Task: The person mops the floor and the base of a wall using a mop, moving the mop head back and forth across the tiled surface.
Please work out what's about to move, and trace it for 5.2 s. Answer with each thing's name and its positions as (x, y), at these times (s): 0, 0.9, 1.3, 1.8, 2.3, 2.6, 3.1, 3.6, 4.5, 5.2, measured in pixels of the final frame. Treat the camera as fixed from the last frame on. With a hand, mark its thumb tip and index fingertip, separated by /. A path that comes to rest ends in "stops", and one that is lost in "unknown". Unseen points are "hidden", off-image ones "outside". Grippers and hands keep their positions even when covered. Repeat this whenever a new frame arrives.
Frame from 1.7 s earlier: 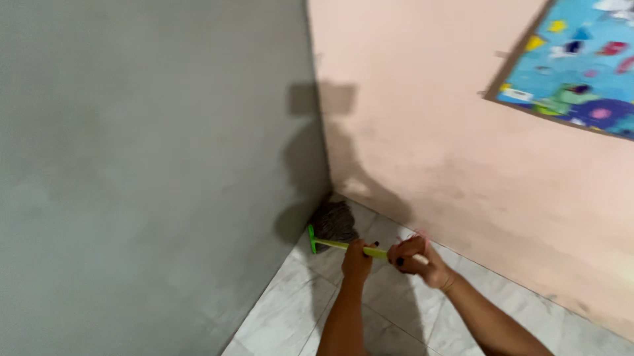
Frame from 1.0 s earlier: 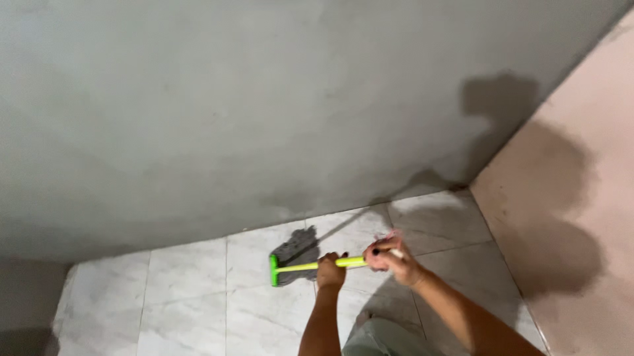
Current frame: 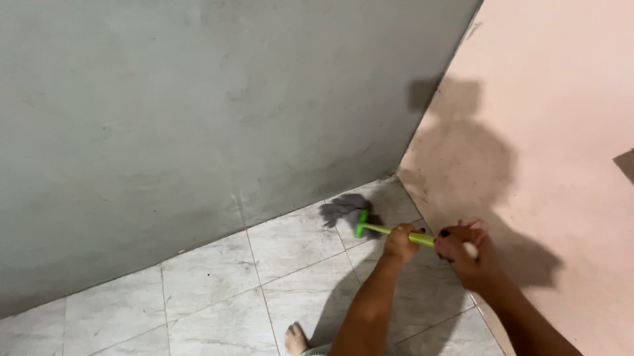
green-handled mop with gray strings: (385, 230) (202, 303) (187, 320) (283, 245) (325, 232) (265, 254) (166, 295) (183, 297) (307, 244) outside
left hand: (419, 236)/(415, 236) (257, 278)/(255, 277) (236, 296)/(232, 299) (326, 230)/(323, 233) (356, 238)/(356, 238) (303, 245)/(301, 246) (218, 286)/(211, 279) (235, 282)/(237, 280) (333, 254)/(331, 250) (166, 328)/(164, 329)
right hand: (449, 241)/(444, 240) (239, 301)/(245, 304) (244, 306)/(243, 316) (331, 212)/(344, 230) (329, 237)/(328, 233) (269, 256)/(283, 257) (199, 283)/(205, 289) (228, 290)/(234, 297) (283, 275)/(285, 267) outside

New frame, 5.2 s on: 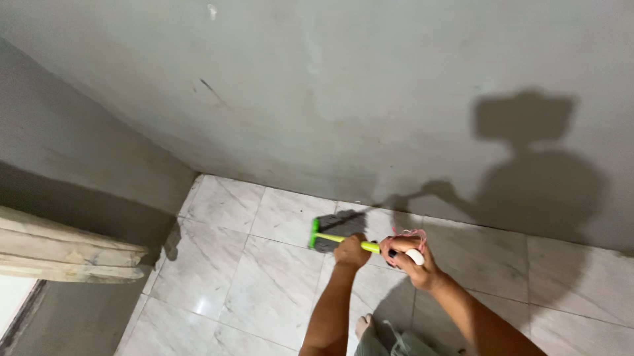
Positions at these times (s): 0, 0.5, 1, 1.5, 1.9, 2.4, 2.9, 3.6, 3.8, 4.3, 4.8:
green-handled mop with gray strings: (338, 239) (321, 250) (436, 258) (473, 251) (365, 240) (271, 232) (322, 234) (422, 246) (396, 233) (266, 206) (253, 213)
left hand: (373, 244)/(367, 243) (357, 255)/(353, 252) (480, 266)/(478, 267) (489, 278)/(489, 266) (390, 258)/(387, 251) (308, 249)/(302, 237) (367, 236)/(362, 240) (459, 267)/(460, 260) (419, 258)/(420, 250) (309, 219)/(307, 216) (291, 221)/(294, 218)
right hand: (394, 257)/(400, 262) (382, 256)/(379, 255) (519, 251)/(524, 267) (471, 271)/(474, 267) (369, 259)/(377, 261) (308, 252)/(312, 256) (376, 230)/(376, 237) (413, 249)/(420, 256) (376, 240)/(382, 246) (285, 212)/(293, 221) (288, 218)/(285, 223)

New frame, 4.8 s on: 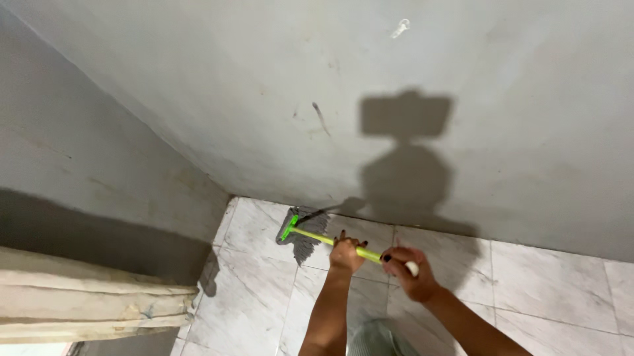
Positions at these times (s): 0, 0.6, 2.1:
green-handled mop with gray strings: (328, 241) (461, 280) (294, 281)
left hand: (363, 249)/(365, 244) (507, 292)/(499, 294) (334, 284)/(328, 277)
right hand: (390, 261)/(386, 266) (536, 296)/(539, 310) (351, 316)/(347, 318)

